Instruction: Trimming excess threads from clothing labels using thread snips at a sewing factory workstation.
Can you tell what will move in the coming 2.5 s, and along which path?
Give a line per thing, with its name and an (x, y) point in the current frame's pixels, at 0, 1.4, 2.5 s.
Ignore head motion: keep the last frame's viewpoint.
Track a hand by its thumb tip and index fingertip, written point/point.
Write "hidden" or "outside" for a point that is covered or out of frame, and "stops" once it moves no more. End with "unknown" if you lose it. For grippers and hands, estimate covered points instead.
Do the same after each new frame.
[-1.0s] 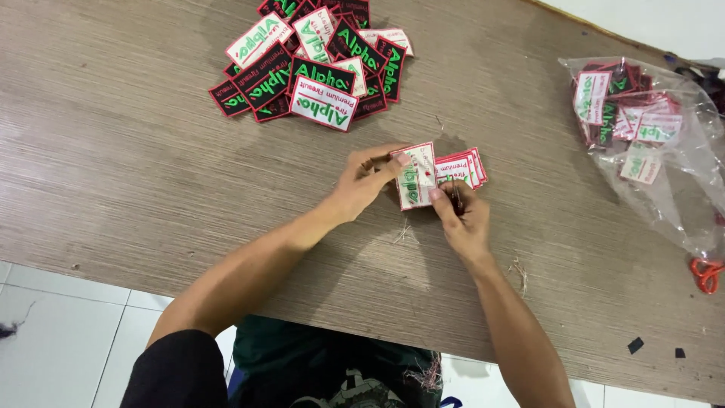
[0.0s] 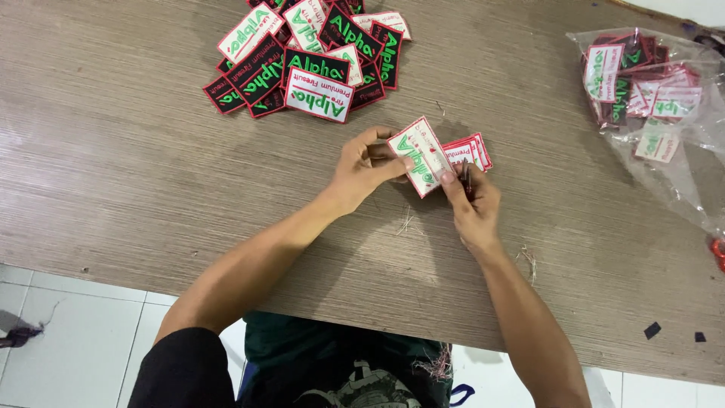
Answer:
black Alpha label with red border and white backing: (421, 156) (427, 173) (410, 176)
thread snips: (466, 180) (490, 181) (473, 197)
left hand: (410, 163)/(404, 138) (401, 183)/(413, 196) (418, 171)/(417, 172)
right hand: (440, 169)/(439, 176) (454, 180)/(465, 167) (435, 189)/(443, 169)

